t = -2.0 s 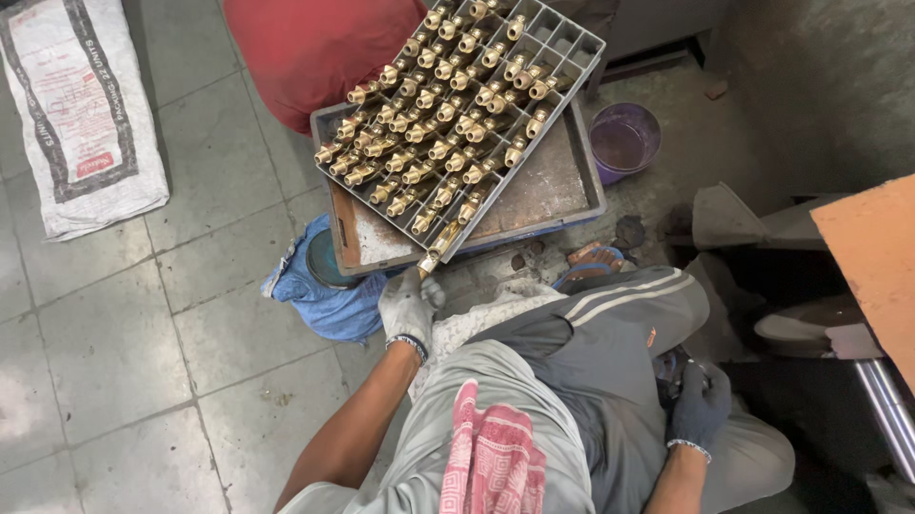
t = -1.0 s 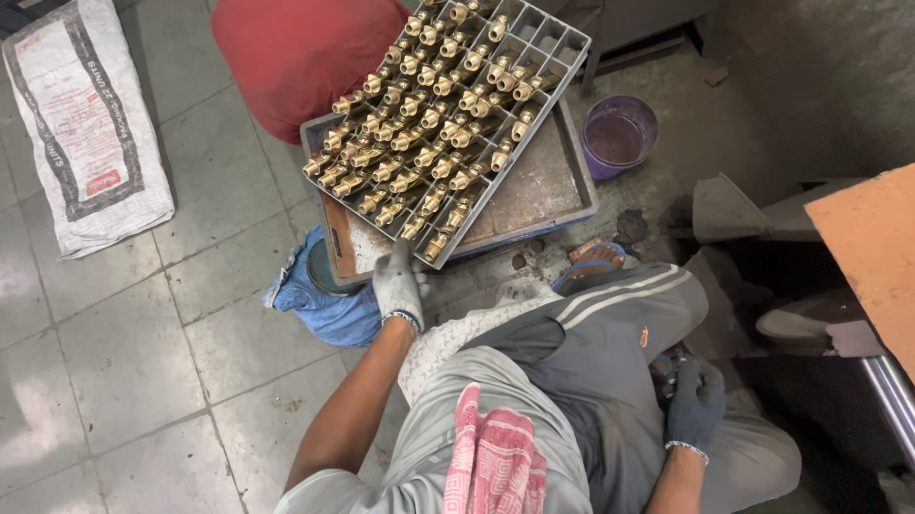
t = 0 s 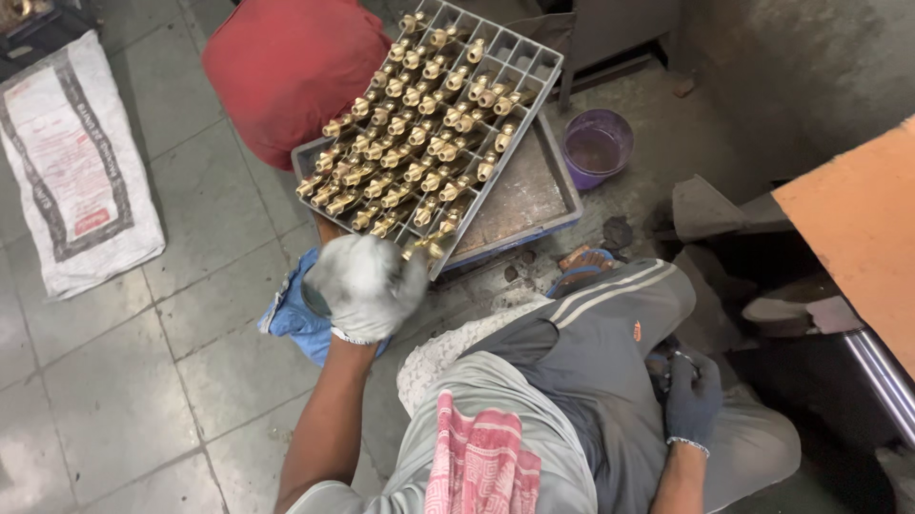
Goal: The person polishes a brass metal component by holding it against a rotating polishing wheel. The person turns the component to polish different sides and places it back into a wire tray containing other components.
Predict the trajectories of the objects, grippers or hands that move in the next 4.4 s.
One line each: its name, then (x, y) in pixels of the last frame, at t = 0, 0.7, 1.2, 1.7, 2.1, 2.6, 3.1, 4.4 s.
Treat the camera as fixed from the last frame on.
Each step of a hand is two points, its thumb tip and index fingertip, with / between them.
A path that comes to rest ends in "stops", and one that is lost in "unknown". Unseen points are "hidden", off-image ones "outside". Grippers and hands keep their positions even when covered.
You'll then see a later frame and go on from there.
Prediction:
brass faucet body: (409, 253) (704, 417) (721, 426) (752, 422) (758, 432) (769, 432) (769, 431) (758, 442)
left hand: (416, 247)/(397, 259) (800, 358)/(755, 359) (860, 384)/(820, 384) (872, 400)/(842, 413) (886, 388)/(856, 415) (885, 379)/(851, 412) (887, 376)/(852, 408) (851, 397)/(832, 412)
right hand: (680, 360)/(682, 358) (672, 453)/(665, 422) (680, 437)/(655, 412) (675, 455)/(654, 430) (679, 451)/(689, 430) (662, 450)/(741, 447) (662, 448)/(738, 448) (697, 479)/(717, 449)

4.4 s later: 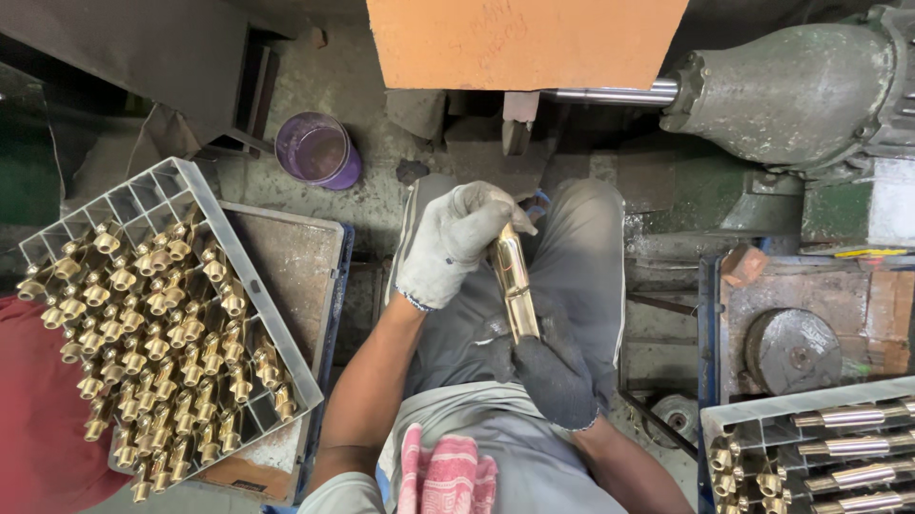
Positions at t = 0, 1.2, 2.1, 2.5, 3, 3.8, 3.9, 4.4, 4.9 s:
brass faucet body: (516, 284) (512, 296) (511, 298) (512, 296) (516, 291) (543, 272) (540, 276) (526, 284) (528, 247)
left hand: (505, 208)/(517, 222) (517, 219)/(522, 230) (498, 230)/(524, 226) (501, 220)/(522, 223) (481, 231)/(501, 226) (484, 292)/(490, 300) (471, 261)/(479, 272) (510, 235)/(531, 217) (517, 194)/(535, 193)
right hand: (523, 344)/(517, 308) (526, 347)/(502, 323) (494, 370)/(505, 341) (491, 368)/(512, 354) (538, 355)/(545, 328) (523, 305)/(526, 284) (516, 316)/(523, 292) (503, 330)/(504, 294) (517, 284)/(513, 243)

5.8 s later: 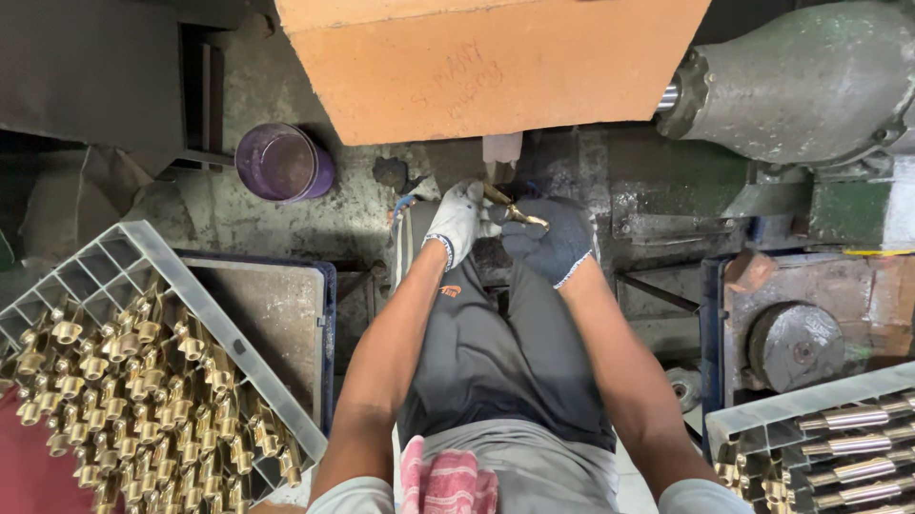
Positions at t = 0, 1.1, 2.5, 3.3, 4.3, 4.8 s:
brass faucet body: (509, 208) (506, 204) (550, 353) (516, 222) (516, 207) (498, 321)
left hand: (479, 180)/(494, 192) (479, 177)/(495, 195) (525, 322)/(551, 290) (473, 203)/(483, 200) (476, 191)/(484, 194) (465, 271)/(492, 252)
right hand: (529, 205)/(518, 208) (523, 202)/(505, 207) (547, 368)/(539, 330) (536, 226)/(526, 219) (534, 199)/(535, 207) (490, 371)/(491, 306)

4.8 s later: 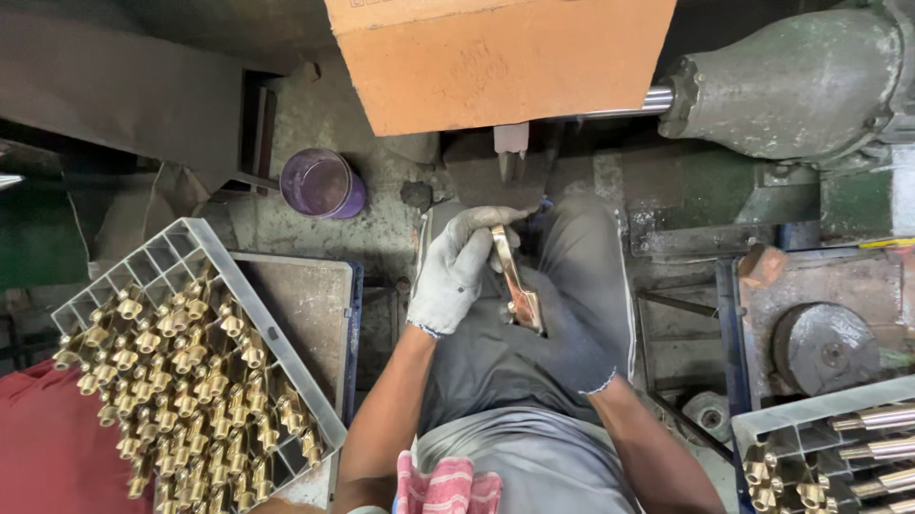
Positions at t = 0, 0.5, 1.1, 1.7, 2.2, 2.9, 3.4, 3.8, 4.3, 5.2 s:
brass faucet body: (516, 286) (523, 234) (520, 201) (504, 207) (495, 298) (507, 328) (517, 323) (518, 318) (502, 309) (509, 205)
left hand: (487, 233)/(511, 218) (508, 191)/(530, 195) (510, 190)/(521, 186) (493, 189)/(509, 191) (453, 259)/(474, 232) (468, 285)/(494, 256) (482, 279)/(509, 250) (485, 280)/(514, 239) (449, 278)/(460, 267) (475, 176)/(480, 193)
right hand: (507, 337)/(510, 277) (511, 275)/(503, 246) (512, 229)/(503, 216) (501, 204)/(514, 211) (509, 356)/(484, 296) (513, 396)/(504, 319) (515, 393)/(518, 312) (514, 377)/(518, 308) (517, 352)/(518, 299) (508, 210)/(514, 202)

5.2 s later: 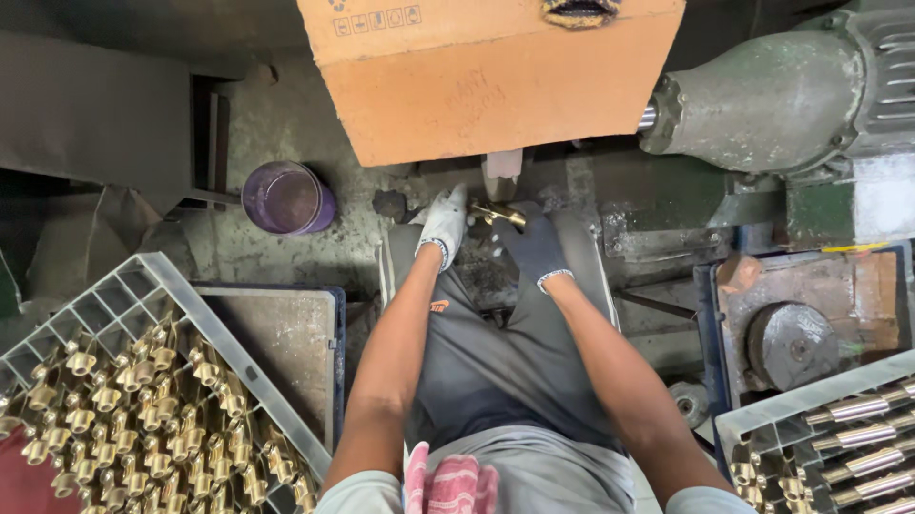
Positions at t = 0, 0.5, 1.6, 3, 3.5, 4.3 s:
brass faucet body: (497, 214) (499, 207) (503, 239) (497, 228) (509, 207) (488, 235)
left hand: (461, 185)/(467, 202) (461, 174)/(465, 187) (465, 186)/(482, 182) (467, 214)/(480, 216) (489, 192)/(494, 199) (442, 217)/(462, 212)
right hand: (498, 220)/(503, 211) (498, 216)/(506, 203) (504, 266)/(525, 238) (497, 236)/(516, 219) (500, 206)/(526, 195) (496, 255)/(504, 224)

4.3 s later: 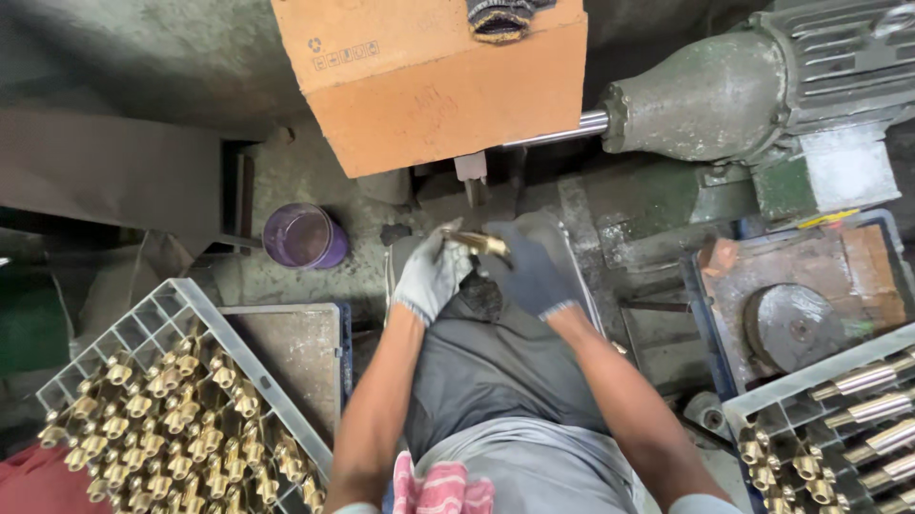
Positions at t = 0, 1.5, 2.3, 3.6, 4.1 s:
brass faucet body: (479, 243) (481, 295) (495, 233) (508, 226) (503, 226)
left hand: (436, 231)/(455, 225) (459, 255)/(467, 265) (452, 219)/(476, 239) stops
right hand: (486, 258)/(491, 230) (480, 329)/(474, 308) (509, 225)/(518, 226) (523, 212)/(530, 211) (514, 209)/(523, 213)

